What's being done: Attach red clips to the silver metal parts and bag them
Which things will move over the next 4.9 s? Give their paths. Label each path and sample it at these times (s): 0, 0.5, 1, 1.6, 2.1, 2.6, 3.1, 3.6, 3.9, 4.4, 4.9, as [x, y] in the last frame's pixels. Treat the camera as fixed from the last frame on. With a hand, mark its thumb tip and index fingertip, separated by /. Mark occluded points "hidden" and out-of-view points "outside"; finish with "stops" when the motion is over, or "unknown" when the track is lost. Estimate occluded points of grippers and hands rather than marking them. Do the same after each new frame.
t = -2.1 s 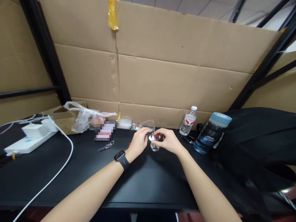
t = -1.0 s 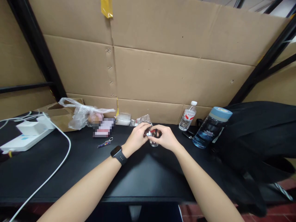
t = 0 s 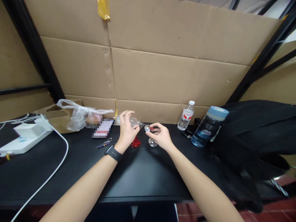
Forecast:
small clear plastic bag: [134, 122] [133, 124] [139, 126] [142, 127] [143, 122] [144, 125] [143, 124] [142, 123] [143, 129] [146, 129] [147, 132]
left hand: [137, 126]/[135, 114] [132, 126]/[139, 110] [141, 129]/[137, 121] [146, 130]/[147, 127] [143, 123]/[142, 125] [148, 128]/[147, 127] [147, 129]/[147, 127] [149, 131]/[147, 130] [147, 129]/[141, 121] [142, 128]/[146, 125] [144, 132]/[144, 133]
right hand: [147, 133]/[150, 128] [148, 134]/[151, 129] [147, 136]/[149, 130] [147, 136]/[149, 130] [147, 139]/[148, 133] [146, 136]/[148, 131] [149, 134]/[147, 130] [148, 133]/[151, 123] [152, 131]/[147, 127] [152, 127]/[150, 124] [152, 131]/[150, 132]

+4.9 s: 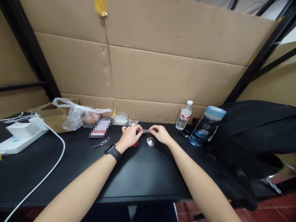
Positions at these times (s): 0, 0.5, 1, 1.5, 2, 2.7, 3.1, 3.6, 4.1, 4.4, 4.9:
silver metal disc: [145, 131] [146, 130] [145, 132] [145, 129] [146, 129] [143, 125] stops
red clip: [146, 130] [146, 131] [146, 130] [145, 129] [146, 129] [143, 125] stops
small clear plastic bag: [145, 131] [146, 129] [145, 132] [145, 129] [146, 129] [143, 125] stops
silver metal disc: [151, 141] [151, 141] [151, 141] [151, 141] [151, 141] [151, 141] [151, 141] [151, 140] [146, 127] stops
left hand: [143, 132]/[143, 132] [139, 129]/[141, 125] [140, 133]/[144, 132] [139, 129]/[142, 130] [132, 128]/[136, 129] [133, 135]/[134, 136] [133, 131]/[135, 133] [140, 132]/[141, 133] [144, 128]/[145, 130] stops
right hand: [150, 131]/[149, 132] [152, 128]/[151, 125] [151, 131]/[147, 132] [150, 133]/[147, 127] [150, 131]/[147, 130] [146, 127]/[144, 130] [145, 134]/[143, 130] [152, 146]/[147, 137] [147, 134]/[147, 125] [145, 135]/[146, 128] [147, 131]/[147, 132]

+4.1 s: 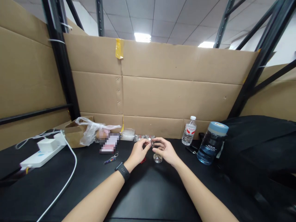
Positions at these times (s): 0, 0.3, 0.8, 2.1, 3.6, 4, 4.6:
silver metal disc: [152, 143] [152, 144] [153, 145] [156, 145] [154, 151] stops
left hand: [150, 144]/[151, 146] [150, 145]/[151, 145] [151, 146]/[151, 147] [153, 152]/[153, 142] [112, 139]/[115, 131] unknown
right hand: [154, 150]/[154, 141] [151, 151]/[153, 144] [153, 147]/[154, 148] [158, 145]/[158, 147] [158, 147]/[158, 147] stops

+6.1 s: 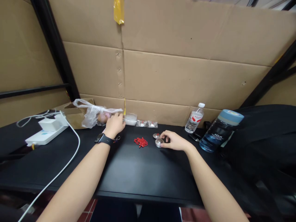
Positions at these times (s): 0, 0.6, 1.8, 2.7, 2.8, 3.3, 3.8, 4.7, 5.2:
silver metal disc: [159, 142] [159, 141] [155, 130] [155, 130] [155, 130] [155, 131] [156, 130] [152, 134] [148, 133]
left hand: [125, 123]/[125, 118] [142, 137]/[144, 139] [154, 131]/[155, 132] [153, 132]/[152, 127] [153, 131]/[152, 127] [153, 132]/[153, 127] [154, 132]/[155, 128] [155, 138]/[157, 133] [149, 131]/[150, 132]
right hand: [161, 144]/[161, 139] [159, 147]/[158, 140] [154, 136]/[157, 127] [154, 137]/[156, 129] [154, 137]/[156, 130] [154, 137]/[157, 132] [156, 133]/[156, 134] [157, 133]/[158, 136] [158, 136]/[158, 136]

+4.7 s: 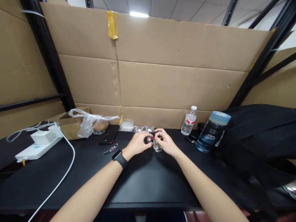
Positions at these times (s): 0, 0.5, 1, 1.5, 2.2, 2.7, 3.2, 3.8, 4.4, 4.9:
silver metal disc: [153, 141] [153, 141] [153, 135] [151, 136] [158, 133] [158, 134] [159, 133] [163, 133] [164, 146] [160, 147]
silver metal disc: [149, 139] [146, 139] [149, 135] [150, 136] [158, 133] [158, 134] [158, 133] [162, 133] [163, 146] [160, 147]
red clip: [152, 139] [151, 137] [151, 136] [151, 137] [155, 134] [156, 136] [156, 135] [161, 135] [166, 144] [163, 146]
left hand: [153, 142]/[154, 138] [146, 136]/[147, 138] [148, 136]/[149, 136] [149, 136]/[150, 137] [123, 130]/[125, 130] [124, 131]/[126, 132] [122, 128]/[125, 127] [154, 142]/[156, 142] [157, 155]/[161, 150] [154, 158]/[162, 153]
right hand: [155, 138]/[155, 140] [156, 141]/[155, 140] [154, 133]/[154, 135] [152, 137]/[151, 131] [157, 137]/[158, 131] [157, 138]/[157, 131] [158, 138]/[159, 131] [161, 138]/[161, 131] [166, 151]/[164, 145] [161, 151]/[161, 146]

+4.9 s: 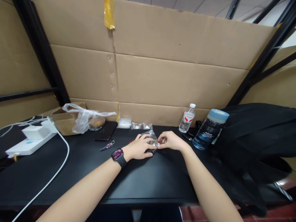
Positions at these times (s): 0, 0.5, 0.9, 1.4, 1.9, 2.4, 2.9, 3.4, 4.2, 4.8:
silver metal disc: [157, 144] [155, 142] [153, 140] [150, 133] [149, 134] [149, 135] [147, 134] [147, 135] [147, 135] [161, 129]
silver metal disc: [157, 144] [155, 142] [152, 140] [150, 133] [148, 134] [148, 135] [147, 134] [147, 135] [147, 135] [161, 129]
red clip: [160, 142] [156, 143] [154, 138] [151, 133] [149, 134] [148, 134] [147, 135] [147, 135] [156, 131] [161, 129]
small clear plastic bag: [152, 138] [152, 139] [151, 138] [147, 130] [148, 133] [147, 136] [147, 133] [147, 135] [147, 135] [161, 129]
left hand: [151, 155]/[159, 149] [153, 145]/[157, 146] [150, 139]/[153, 140] [148, 134]/[149, 127] [147, 135]/[150, 133] [147, 134]/[149, 133] [146, 132]/[148, 130] [144, 136]/[144, 137] [145, 137]/[145, 135] [141, 133]/[143, 130]
right hand: [158, 148]/[158, 143] [158, 144]/[157, 143] [155, 141]/[151, 140] [153, 134]/[151, 134] [151, 136]/[146, 135] [152, 134]/[151, 132] [152, 136]/[149, 130] [152, 136]/[151, 138] [153, 137]/[149, 134] [165, 129]/[165, 127]

